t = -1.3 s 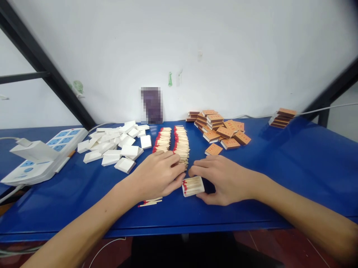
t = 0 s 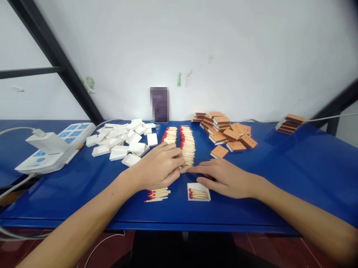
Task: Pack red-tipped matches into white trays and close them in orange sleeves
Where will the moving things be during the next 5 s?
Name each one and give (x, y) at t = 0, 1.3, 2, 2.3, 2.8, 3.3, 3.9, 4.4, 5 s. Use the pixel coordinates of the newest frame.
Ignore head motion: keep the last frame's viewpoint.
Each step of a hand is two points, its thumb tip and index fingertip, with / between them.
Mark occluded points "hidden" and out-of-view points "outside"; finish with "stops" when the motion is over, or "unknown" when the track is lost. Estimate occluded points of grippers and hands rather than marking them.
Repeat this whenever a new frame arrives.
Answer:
left hand: (180, 166)/(179, 170) (191, 169)/(192, 172) (184, 168)/(186, 171) (181, 177)/(182, 177) (180, 179)/(181, 179) (180, 180)/(183, 181) stops
right hand: (198, 180)/(186, 173) (206, 178)/(195, 182) (200, 175)/(199, 177) (199, 174)/(200, 177) (199, 174)/(193, 178) (203, 175)/(188, 179) stops

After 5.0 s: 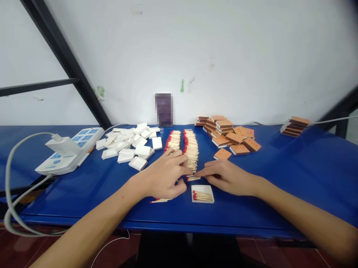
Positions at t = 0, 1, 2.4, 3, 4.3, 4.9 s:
right hand: (208, 176)/(193, 180) (206, 176)/(193, 176) (207, 176)/(191, 175) (206, 176)/(189, 173) (207, 176)/(192, 177) (207, 176)/(193, 176)

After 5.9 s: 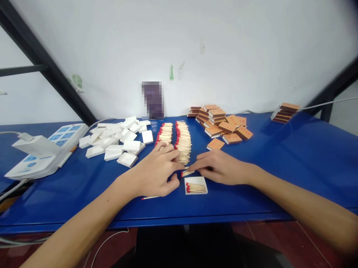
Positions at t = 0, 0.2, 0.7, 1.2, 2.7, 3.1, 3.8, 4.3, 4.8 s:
left hand: (176, 174)/(182, 174) (176, 176)/(182, 176) (176, 174)/(178, 172) (176, 173)/(178, 171) (177, 174)/(182, 169) (176, 175)/(181, 171) (173, 168)/(176, 166) (173, 170)/(175, 169) (175, 173)/(179, 171)
right hand: (200, 169)/(187, 174) (200, 169)/(185, 172) (198, 169)/(184, 168) (197, 169)/(183, 168) (197, 169)/(185, 169) (202, 167)/(189, 171) (201, 167)/(183, 166) (201, 167)/(184, 166) (199, 168)/(187, 170)

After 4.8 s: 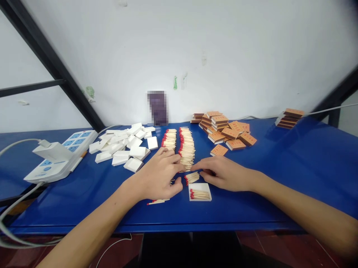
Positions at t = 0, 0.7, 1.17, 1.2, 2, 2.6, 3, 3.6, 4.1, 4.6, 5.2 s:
left hand: (179, 179)/(183, 176) (180, 179)/(183, 178) (181, 178)/(187, 176) (181, 178)/(186, 177) (184, 174)/(183, 178) (187, 172)/(185, 175) (187, 175)/(187, 179) (187, 173)/(185, 176) (187, 171)/(185, 175) (192, 180)/(186, 177) (190, 180)/(187, 176)
right hand: (203, 174)/(191, 176) (202, 175)/(190, 176) (202, 175)/(189, 176) (202, 175)/(189, 176) (201, 175)/(191, 175) (198, 181)/(199, 178) (198, 186)/(198, 177) (198, 184)/(202, 178) (197, 183)/(201, 179) (196, 181)/(197, 176) (196, 181)/(198, 178)

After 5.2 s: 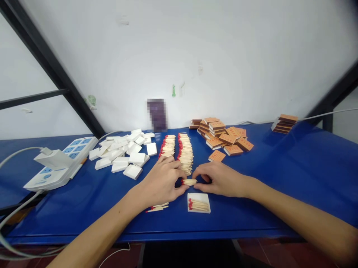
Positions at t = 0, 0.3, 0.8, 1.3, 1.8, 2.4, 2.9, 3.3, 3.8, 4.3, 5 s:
small bunch of red-tipped matches: (190, 182) (189, 181) (190, 181) (190, 181) (190, 180) (190, 179) (190, 178) (191, 180) (197, 195) (197, 201) (200, 202)
left hand: (189, 186)/(186, 182) (187, 183)/(185, 183) (188, 182)/(184, 182) (188, 181)/(184, 182) (188, 180)/(184, 182) (187, 179)/(183, 181) (186, 178)/(182, 180) (187, 180)/(183, 183) (190, 199)/(188, 201) (178, 197)/(183, 196) (184, 188)/(181, 193)
right hand: (195, 187)/(196, 184) (195, 186)/(196, 184) (195, 182)/(197, 184) (195, 182)/(197, 185) (194, 183)/(195, 185) (194, 181)/(196, 183) (194, 180)/(196, 182) (196, 182)/(197, 185) (208, 203)/(211, 201) (203, 205)/(206, 203) (205, 206)/(206, 204)

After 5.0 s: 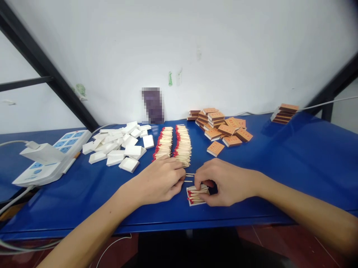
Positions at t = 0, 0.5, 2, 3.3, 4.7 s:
white tray with matches: (198, 196) (198, 194) (198, 194) (195, 195) (193, 181)
small bunch of red-tipped matches: (198, 194) (198, 193) (198, 193) (195, 194) (194, 181)
left hand: (182, 180)/(179, 185) (187, 186)/(187, 189) (188, 180)/(185, 182) (186, 177)/(183, 177) (192, 177)/(188, 181)
right hand: (203, 197)/(204, 196) (208, 183)/(217, 181) (206, 183)/(198, 186) (200, 194)/(199, 184) (197, 192)/(201, 179)

